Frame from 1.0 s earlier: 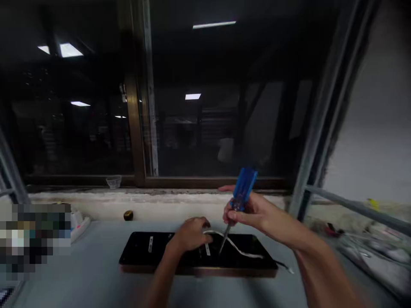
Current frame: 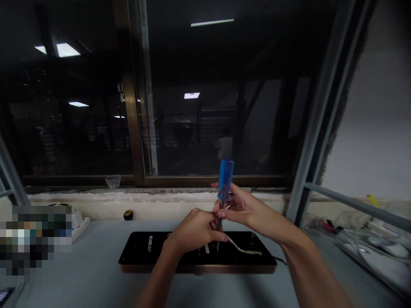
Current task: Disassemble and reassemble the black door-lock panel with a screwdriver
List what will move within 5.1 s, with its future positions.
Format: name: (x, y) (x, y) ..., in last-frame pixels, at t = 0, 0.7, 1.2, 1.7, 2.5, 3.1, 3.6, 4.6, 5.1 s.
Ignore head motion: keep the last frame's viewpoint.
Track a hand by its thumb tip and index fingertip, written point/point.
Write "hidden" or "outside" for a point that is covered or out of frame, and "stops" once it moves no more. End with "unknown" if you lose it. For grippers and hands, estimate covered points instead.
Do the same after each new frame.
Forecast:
blue-handled screwdriver: (223, 195) (242, 190) (257, 196) (247, 195) (258, 198) (259, 197) (256, 197) (247, 210) (259, 212)
left hand: (228, 241)/(222, 239) (217, 255)/(223, 254) (175, 300)/outside (171, 298)/(174, 307) (241, 256)/(247, 251) (240, 254)/(241, 251) (242, 255)/(246, 254) (231, 247)/(236, 237) (213, 232)/(211, 238)
right hand: (216, 210)/(209, 190) (227, 202)/(223, 177) (246, 210)/(243, 196) (239, 212)/(236, 199) (248, 212)/(242, 197) (248, 209)/(244, 196) (247, 210)/(243, 197) (241, 227)/(241, 220) (252, 231)/(252, 223)

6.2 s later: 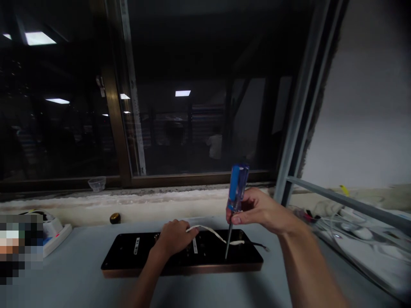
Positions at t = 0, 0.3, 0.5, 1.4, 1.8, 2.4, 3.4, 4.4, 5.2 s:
blue-handled screwdriver: (234, 203) (234, 202) (227, 196) (229, 200) (227, 198) (234, 198) stops
right hand: (230, 223)/(230, 218) (228, 222)/(228, 217) (219, 211)/(217, 198) (223, 212)/(215, 192) (219, 211)/(213, 191) (224, 216)/(214, 192) (221, 213)/(219, 201) stops

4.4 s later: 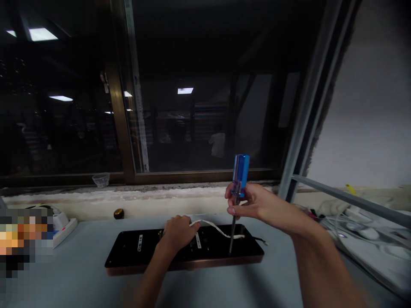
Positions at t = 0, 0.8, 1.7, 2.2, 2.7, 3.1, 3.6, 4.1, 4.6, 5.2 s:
blue-handled screwdriver: (238, 192) (238, 193) (237, 192) (240, 192) (238, 192) (241, 192) (247, 190) (243, 193) (246, 190) (262, 178)
left hand: (197, 222)/(190, 228) (198, 221)/(190, 228) (197, 222)/(190, 227) (197, 222)/(190, 228) (197, 222)/(190, 228) (197, 222)/(190, 228) (197, 222)/(190, 227) (197, 221)/(190, 228) (198, 222)/(190, 228) (219, 240)/(227, 241)
right hand: (226, 209)/(226, 200) (226, 211)/(224, 198) (226, 206)/(227, 199) (227, 204)/(228, 200) (226, 204)/(225, 198) (230, 203)/(229, 196) (233, 201)/(233, 195) (230, 202)/(229, 196) (232, 201)/(232, 196) (244, 188)/(245, 180)

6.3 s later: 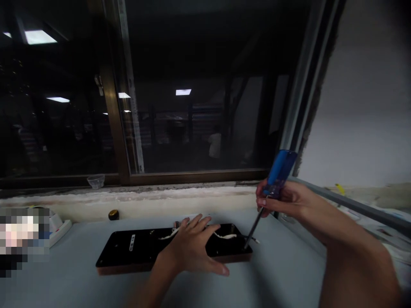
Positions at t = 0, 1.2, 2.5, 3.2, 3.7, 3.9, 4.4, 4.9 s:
blue-handled screwdriver: (270, 190) (260, 194) (255, 193) (254, 194) (251, 194) (249, 192) (245, 195) (243, 193)
right hand: (254, 200)/(257, 196) (248, 208)/(253, 205) (245, 201)/(239, 177) (246, 202)/(238, 173) (243, 205)/(242, 198) (243, 203)/(241, 201) (243, 209)/(240, 204) (242, 204)/(236, 206)

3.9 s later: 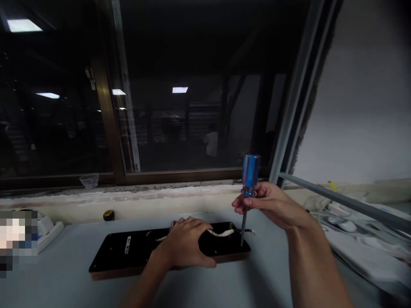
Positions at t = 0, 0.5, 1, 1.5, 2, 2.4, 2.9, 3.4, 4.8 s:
blue-handled screwdriver: (248, 191) (244, 194) (242, 192) (241, 189) (249, 190) (246, 185) (254, 176) (259, 167) (279, 168)
left hand: (216, 271)/(215, 232) (217, 271)/(215, 232) (217, 271)/(215, 232) (216, 271)/(215, 232) (216, 272)/(215, 232) (216, 271)/(215, 232) (218, 265)/(216, 231) (213, 231)/(215, 235) (232, 228)/(224, 225)
right hand: (243, 203)/(240, 200) (242, 209)/(238, 204) (241, 204)/(235, 206) (235, 204)/(233, 196) (244, 203)/(237, 189) (239, 198)/(234, 191) (243, 190)/(241, 183) (243, 179)/(241, 174) (259, 174)/(264, 171)

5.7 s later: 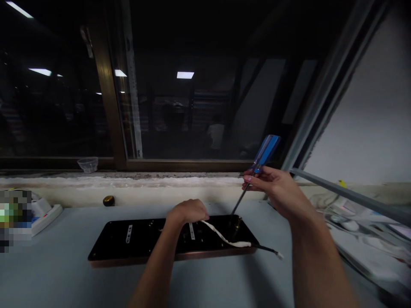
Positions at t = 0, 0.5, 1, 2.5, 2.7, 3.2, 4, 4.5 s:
blue-handled screwdriver: (256, 169) (249, 164) (231, 170) (231, 174) (223, 170) (233, 173) (227, 166) (247, 161)
left hand: (206, 221)/(207, 224) (208, 221)/(206, 221) (207, 221)/(209, 220) (207, 219)/(212, 218) (215, 214)/(221, 212) (223, 212)/(217, 211) (211, 221)/(215, 218) (209, 215)/(212, 218)
right hand: (242, 178)/(244, 175) (235, 175)/(237, 171) (221, 179)/(222, 176) (220, 181)/(216, 173) (215, 181)/(217, 176) (212, 182)/(220, 171) (216, 182)/(218, 177) (227, 176)/(233, 170)

